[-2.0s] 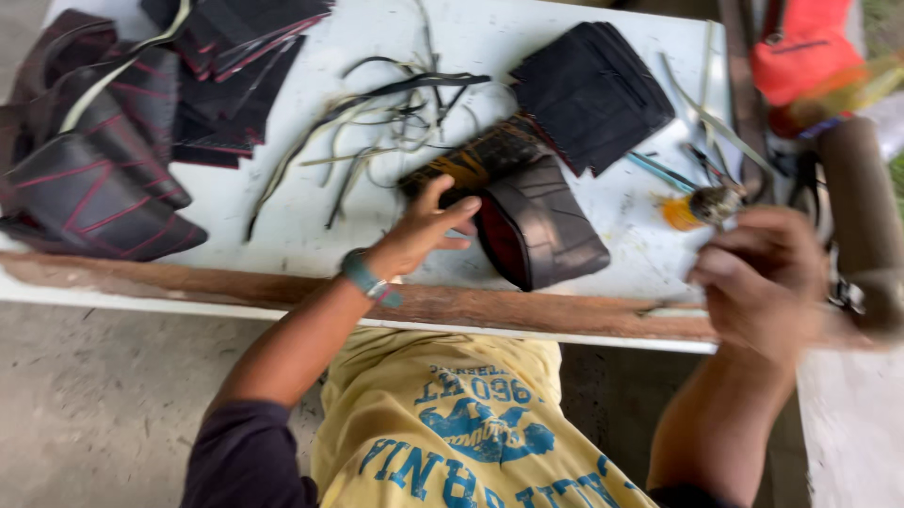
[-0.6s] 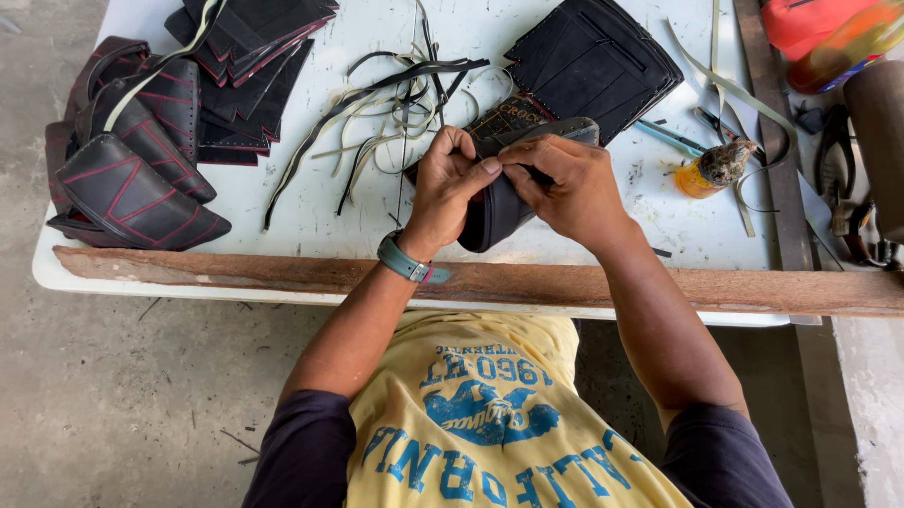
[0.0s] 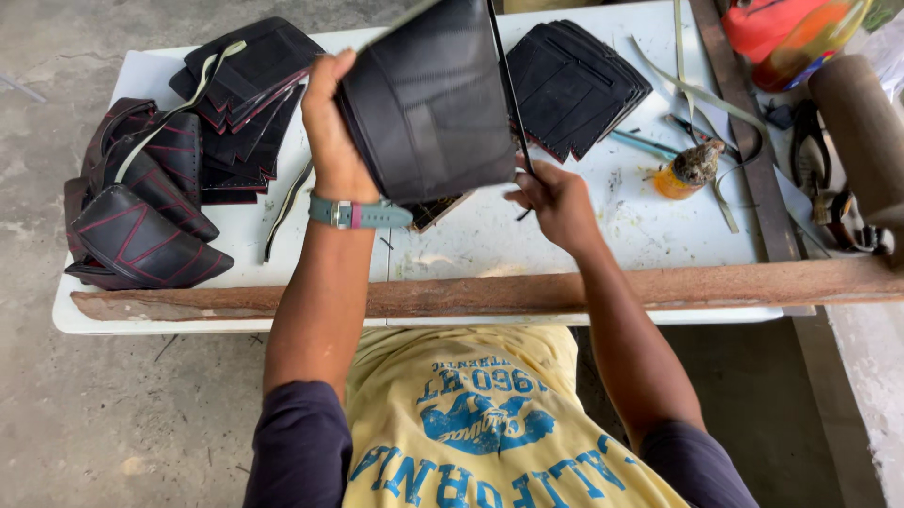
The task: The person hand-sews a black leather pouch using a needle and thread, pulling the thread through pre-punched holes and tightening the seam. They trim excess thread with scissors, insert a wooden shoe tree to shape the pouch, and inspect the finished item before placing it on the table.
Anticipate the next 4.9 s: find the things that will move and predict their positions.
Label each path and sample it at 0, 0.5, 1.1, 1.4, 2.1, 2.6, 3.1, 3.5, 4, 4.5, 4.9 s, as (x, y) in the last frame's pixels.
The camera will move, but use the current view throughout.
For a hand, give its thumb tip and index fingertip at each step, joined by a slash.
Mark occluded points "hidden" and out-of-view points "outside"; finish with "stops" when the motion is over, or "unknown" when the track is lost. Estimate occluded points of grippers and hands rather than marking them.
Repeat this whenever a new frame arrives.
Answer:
black leather pouch: (431, 106) (452, 75) (444, 76) (452, 84) (473, 223) (504, 230) (522, 260) (497, 247) (501, 259) (488, 259) (490, 261)
thin black strip with pale backing: (514, 120) (485, 149) (492, 153) (492, 148) (561, 254) (615, 336) (574, 331) (577, 237) (562, 275) (545, 281) (547, 284)
wooden rolling pin: (864, 141) (864, 141) (864, 141) (864, 141) (864, 141) (864, 141) (864, 141) (864, 141) (864, 141) (883, 144) outside
left hand: (344, 54)/(367, 62) (350, 8)/(382, 4) (355, 8)/(369, 10) (367, 13)/(391, 12) (449, 198)/(455, 165) (481, 230)/(473, 201) (509, 304)/(555, 230) (555, 282)/(559, 241) (555, 256)/(548, 262) (541, 260)/(533, 268) (542, 265)/(528, 272)
right hand: (523, 172)/(512, 159) (518, 134)/(508, 114) (495, 156)/(495, 127) (503, 137)/(502, 143) (758, 276)/(760, 260) (621, 296)/(623, 293) (574, 271)/(570, 262) (600, 251)/(608, 234) (836, 204)/outside outside outside

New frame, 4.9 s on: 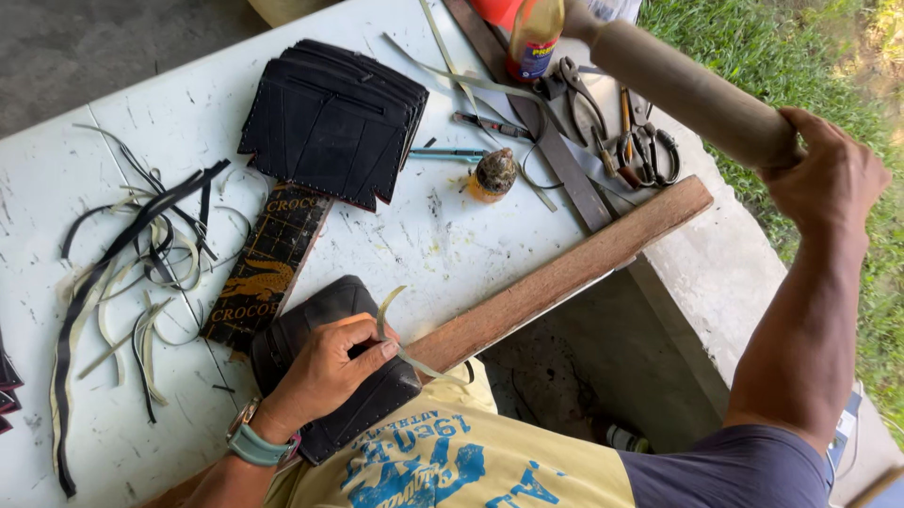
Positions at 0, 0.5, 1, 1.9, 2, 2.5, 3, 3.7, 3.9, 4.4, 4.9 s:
black leather pouch: (336, 371) (340, 378) (340, 371) (343, 355) (341, 353) (353, 373) (354, 367) (341, 327) (326, 354) (315, 442) (302, 455)
thin black strip with pale backing: (410, 358) (413, 365) (410, 357) (405, 350) (405, 344) (410, 326) (400, 310) (470, 314) (473, 330) (468, 381) (442, 402)
wooden rolling pin: (689, 93) (718, 143) (496, 113) (504, 124) stops
yellow bottle with Premium label: (534, 38) (534, 38) (534, 38) outside (539, 74) stops
large metal scissors: (644, 144) (644, 144) (644, 144) (644, 144) (644, 144) (646, 135) (463, 209) (432, 249) stops
left hand: (395, 345)/(384, 351) (398, 345)/(393, 350) (396, 341)/(392, 345) (389, 335)/(389, 339) (389, 333)/(389, 337) (379, 300)/(381, 311) (375, 282)/(365, 291) (386, 264)/(331, 239) (376, 295)/(332, 257) (413, 405)/(379, 345) (425, 424)/(386, 383)
right hand: (769, 160)/(782, 118) (780, 223)/(810, 177) (573, 182)/(579, 131) (530, 3)/outside (555, 30)/outside (634, 156)/(663, 113) (513, 233)/(494, 207) (448, 229)/(463, 220) (451, 252)/(448, 254) (432, 359)/(428, 353) (421, 391)/(417, 380)

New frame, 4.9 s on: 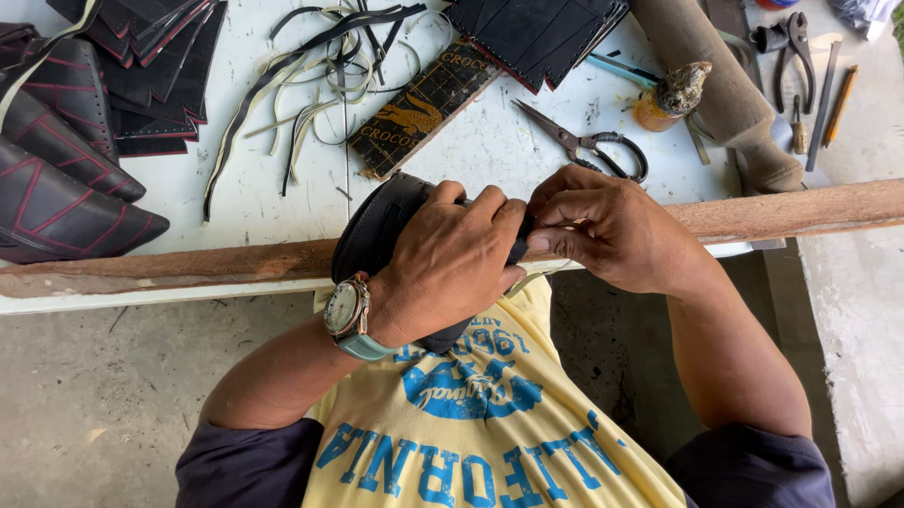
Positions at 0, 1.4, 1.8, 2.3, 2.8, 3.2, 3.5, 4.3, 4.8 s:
black leather pouch: (417, 251) (425, 166) (413, 178) (405, 172) (400, 180) (409, 188) (411, 186) (425, 159) (440, 156)
thin black strip with pale backing: (548, 265) (535, 225) (512, 234) (510, 255) (490, 253) (490, 252) (511, 237) (508, 256) (513, 256)
left hand: (521, 283)/(508, 226) (480, 253)/(492, 206) (474, 268)/(465, 218) (462, 254)/(434, 223) (463, 264)/(442, 234) (453, 273)/(429, 249) (449, 274)/(423, 251) (489, 245)/(468, 192) (520, 214)/(513, 175)
right hand: (535, 245)/(534, 238) (544, 234)/(543, 224) (533, 231)/(535, 223) (502, 268)/(508, 258) (504, 256)/(510, 246) (481, 254)/(491, 245) (476, 256)/(486, 245) (470, 229)/(486, 206) (507, 215)/(511, 168)

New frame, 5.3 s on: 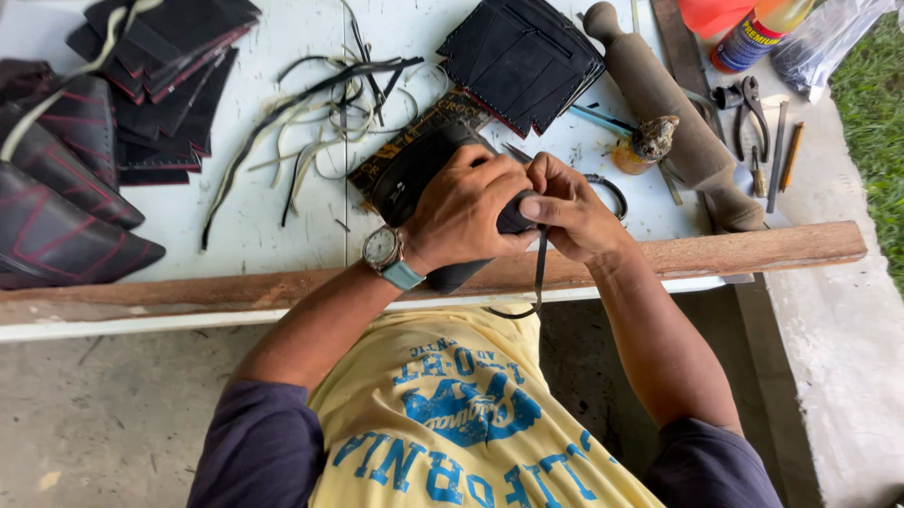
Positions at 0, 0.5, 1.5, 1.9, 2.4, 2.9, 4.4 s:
black leather pouch: (452, 198) (460, 197) (395, 185) (428, 170) (446, 170) (448, 170) (410, 169)
thin black strip with pale backing: (541, 265) (544, 261) (439, 240) (460, 216) (478, 181) (482, 181) (485, 237)
large metal scissors: (582, 186) (582, 186) (625, 186) (585, 162) (574, 141) (579, 135) (574, 159)
left hand: (534, 236)/(529, 192) (506, 220)/(504, 181) (382, 131)/(417, 102) (424, 115)/(446, 88) (466, 110)/(491, 92) (468, 110)/(491, 93) (375, 102)/(379, 98)
right hand: (534, 206)/(546, 188) (535, 204)/(539, 179) (630, 207)/(651, 187) (603, 172)/(627, 145) (579, 133)/(609, 116) (587, 120)/(620, 115) (485, 148)/(502, 142)

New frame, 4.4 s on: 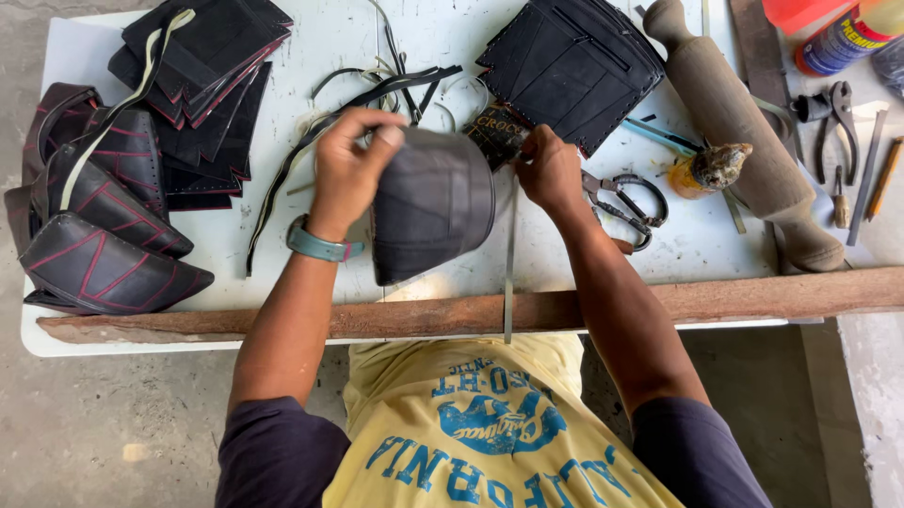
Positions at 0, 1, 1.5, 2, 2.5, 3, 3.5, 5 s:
black leather pouch: (431, 202) (461, 235) (431, 200) (428, 192) (390, 186) (391, 183) (395, 193) (454, 199)
thin black strip with pale backing: (510, 254) (546, 270) (521, 293) (516, 298) (520, 310) (519, 312) (520, 296) (523, 264)
left hand: (393, 132)/(397, 124) (418, 227)/(397, 184) (376, 218)/(343, 185) (361, 210)/(332, 175) (360, 247)/(310, 226) (375, 261)/(329, 250) (407, 266)/(364, 256) (497, 286)/(507, 227)
right hand: (513, 158)/(532, 151) (581, 225)/(577, 207) (546, 269)/(535, 269) (535, 277)/(528, 269) (521, 255)/(510, 258) (510, 258)/(502, 260) (511, 227)/(515, 236) (535, 272)/(540, 268)

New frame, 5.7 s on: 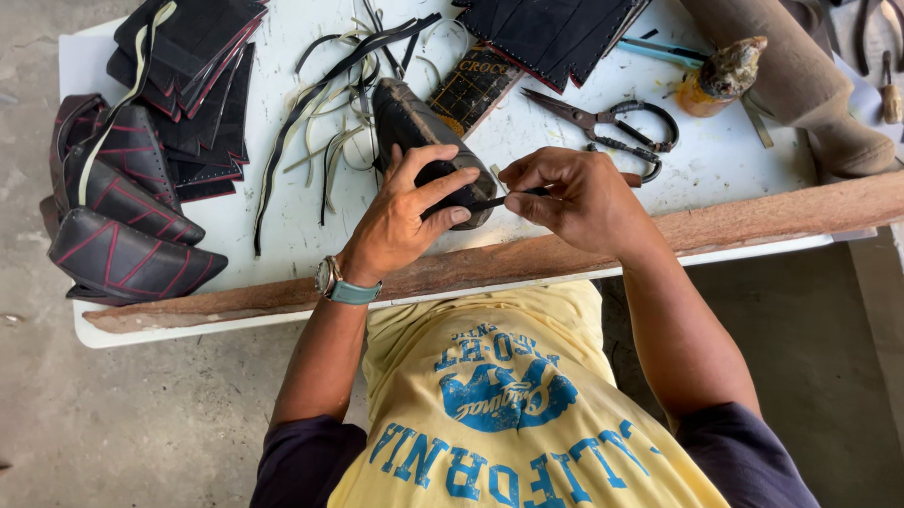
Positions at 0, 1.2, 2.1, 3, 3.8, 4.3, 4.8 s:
black leather pouch: (427, 150) (397, 191) (396, 198) (379, 183) (380, 185) (403, 201) (413, 184)
thin black strip with pale backing: (500, 200) (466, 269) (470, 234) (454, 208) (471, 217) (467, 224) (462, 216)
left hand: (469, 219)/(474, 176) (426, 278)/(410, 232) (425, 273)/(409, 237) (436, 248)/(405, 202) (439, 267)/(419, 222) (453, 259)/(425, 201) (462, 247)/(446, 217)
right hand: (513, 204)/(515, 200) (450, 283)/(462, 277) (449, 249)/(453, 238) (435, 224)/(442, 220) (457, 230)/(463, 228) (472, 237)/(468, 215) (460, 245)/(464, 219)

